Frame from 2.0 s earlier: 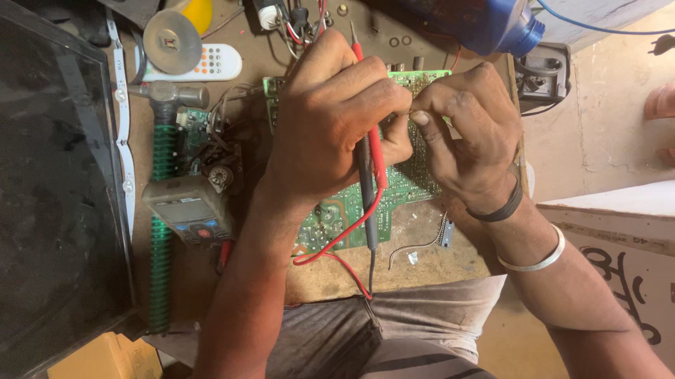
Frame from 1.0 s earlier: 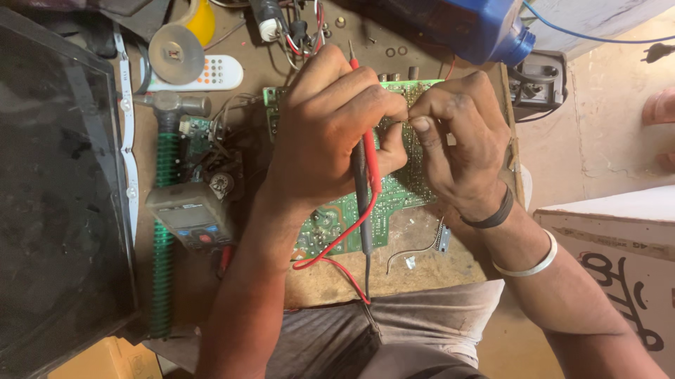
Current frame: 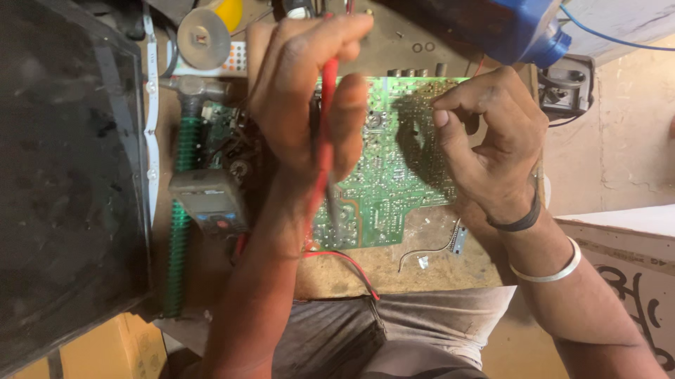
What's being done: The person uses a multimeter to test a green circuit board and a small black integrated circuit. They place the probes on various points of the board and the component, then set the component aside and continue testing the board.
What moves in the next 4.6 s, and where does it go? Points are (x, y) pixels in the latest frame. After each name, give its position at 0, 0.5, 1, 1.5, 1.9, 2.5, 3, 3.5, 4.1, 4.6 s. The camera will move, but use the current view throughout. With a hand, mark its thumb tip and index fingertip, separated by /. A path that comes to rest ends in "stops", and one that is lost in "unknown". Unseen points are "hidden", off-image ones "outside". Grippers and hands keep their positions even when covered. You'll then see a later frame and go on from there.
red and black multimeter probes: (325, 132) (301, 138) (296, 132) (297, 126) (290, 130) (309, 117) (324, 115) (335, 117) (318, 123) (322, 118)
left hand: (369, 79)/(366, 20) (301, 102)/(327, 25) (294, 87)/(332, 26) (292, 78)/(328, 32) (284, 78)/(324, 43) (304, 75)/outside (335, 67)/(371, 19) (361, 68)/(389, 27) (333, 70)/(378, 23) (339, 62)/(382, 25)
right hand: (440, 109)/(444, 110) (400, 137)/(399, 124) (399, 142)/(404, 139) (365, 175)/(364, 169) (362, 194)/(370, 197) (483, 79)/(510, 69) (497, 60)/(517, 56) (457, 88)/(451, 73) (442, 126)/(440, 122) (487, 140)/(474, 150)

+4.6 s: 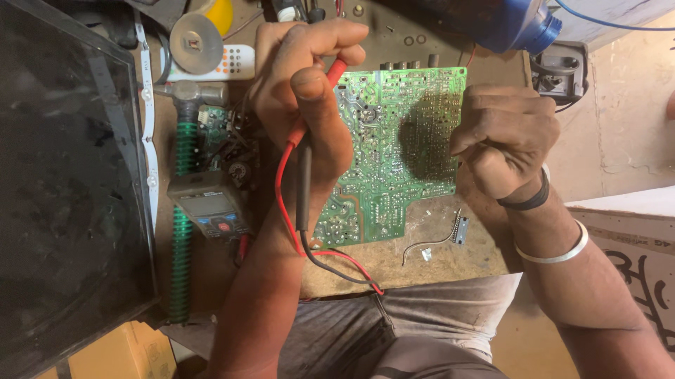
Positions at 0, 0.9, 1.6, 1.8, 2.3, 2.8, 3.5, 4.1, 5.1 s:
red and black multimeter probes: (304, 128) (281, 135) (280, 133) (283, 131) (285, 142) (296, 141) (312, 121) (311, 133) (303, 125)
left hand: (312, 75)/(359, 33) (281, 80)/(332, 26) (279, 75)/(336, 28) (281, 73)/(340, 22) (287, 79)/(343, 31) (297, 87)/(352, 26) (312, 70)/(363, 31) (319, 95)/(356, 46) (309, 73)/(338, 32)
right hand: (474, 138)/(463, 149) (411, 198)/(404, 199) (422, 155)/(406, 151) (471, 177)/(466, 163) (592, 344)/(640, 310) (508, 215)/(505, 198) (611, 200)/(611, 193) (497, 251)/(502, 250) (458, 266)/(472, 223)

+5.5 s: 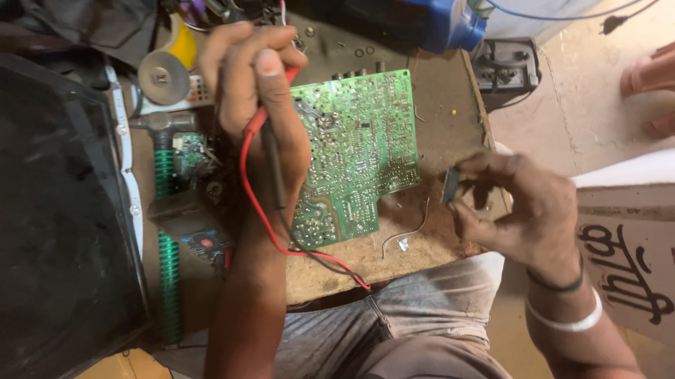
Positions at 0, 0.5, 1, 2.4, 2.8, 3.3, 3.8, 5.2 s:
red and black multimeter probes: (264, 123) (303, 134) (309, 139) (305, 139) stops
small black integrated circuit: (450, 185) (363, 105) (365, 105) (368, 110) (369, 105) (372, 90) (373, 97) (394, 98)
left hand: (269, 62)/(287, 47) (351, 96)/(330, 74) (344, 96)/(342, 87) (344, 111)/(339, 95) (346, 108)/(343, 96) (348, 102)/(336, 74) (352, 108)/(339, 90) (341, 125)/(338, 103)
right hand: (452, 196)/(463, 161) (354, 116)/(370, 71) (366, 114)/(375, 78) (367, 115)/(375, 87) (370, 111)/(374, 80) (369, 109)/(384, 61) (366, 111)/(383, 77) (374, 121)/(405, 81)

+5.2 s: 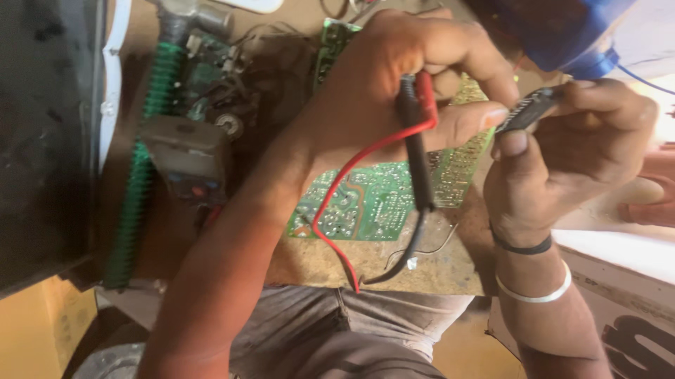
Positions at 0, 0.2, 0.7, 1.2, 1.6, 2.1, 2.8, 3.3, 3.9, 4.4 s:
red and black multimeter probes: (417, 116) (427, 117) (432, 123) (434, 126) (423, 116) (434, 122) (441, 123) (439, 129) (437, 123) (433, 121)
small black integrated circuit: (526, 111) (533, 106) (555, 97) (540, 104) (527, 102) (532, 105) (525, 91) (520, 94) (525, 98) (507, 110)
left hand: (481, 130)/(494, 98) (506, 124)/(502, 88) (504, 138)/(528, 90) (521, 140)/(534, 101) (513, 123)/(522, 87) (516, 128)/(512, 99) (515, 105)/(530, 73) (511, 110)/(522, 88) (508, 104)/(510, 88) (509, 107)/(511, 79)
right hand: (510, 138)/(575, 104) (524, 124)/(582, 91) (544, 122)/(592, 87) (535, 124)/(578, 83) (516, 127)/(563, 83) (512, 118)/(561, 89) (515, 113)/(562, 77) (514, 114)/(558, 72) (510, 113)/(550, 75) (493, 119)/(535, 88)

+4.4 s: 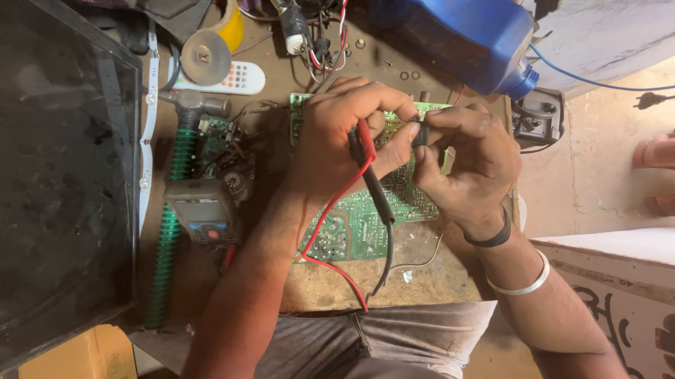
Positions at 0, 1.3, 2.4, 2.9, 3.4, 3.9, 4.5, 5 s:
red and black multimeter probes: (364, 152) (374, 142) (361, 143) (377, 151) (378, 150) (381, 149) (378, 147) (394, 153)
small black integrated circuit: (420, 135) (420, 122) (438, 125) (431, 129) (431, 131) (430, 131) (431, 130) (428, 126)
left hand: (413, 133)/(406, 115) (408, 114)/(403, 108) (412, 121)/(409, 97) (415, 121)/(410, 113) (416, 126)/(406, 120) (415, 124)/(403, 119) (417, 132)/(406, 120) (416, 126)/(405, 114)
right hand: (420, 143)/(439, 116) (422, 134)/(445, 111) (443, 140)/(460, 103) (437, 136)/(443, 106) (439, 139)/(442, 108) (436, 134)/(443, 106) (444, 136)/(446, 107) (441, 131)/(442, 111)

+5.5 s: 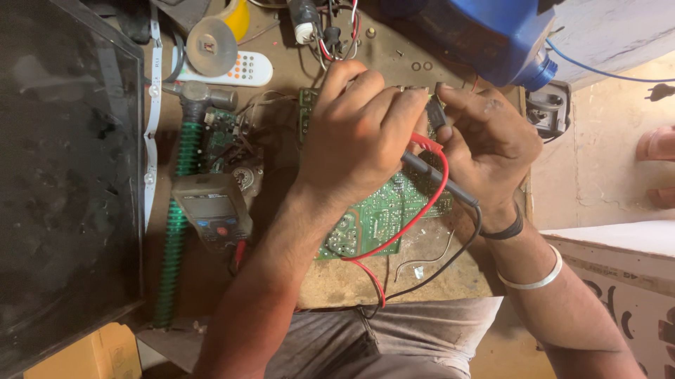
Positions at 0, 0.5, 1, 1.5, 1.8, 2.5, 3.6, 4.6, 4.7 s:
red and black multimeter probes: (420, 154) (418, 153) (410, 154) (407, 154) (402, 154) (386, 163) (386, 162) stops
small black integrated circuit: (436, 114) (438, 106) (449, 104) (453, 103) (455, 106) (461, 124) (459, 128) (435, 144) (436, 145)
left hand: (420, 104)/(414, 100) (422, 106)/(417, 95) (430, 109)/(444, 76) (438, 109)/(444, 87) (437, 113)/(448, 90) (432, 131)/(464, 106) (434, 134)/(466, 111) (422, 147)/(430, 124) (422, 147)/(429, 125)
right hand: (449, 122)/(449, 97) (452, 114)/(453, 91) (446, 118)/(462, 78) (440, 125)/(472, 82) (442, 129)/(477, 84) (448, 146)/(489, 99) (445, 151)/(488, 102) (417, 151)/(460, 138) (419, 150)/(462, 137)

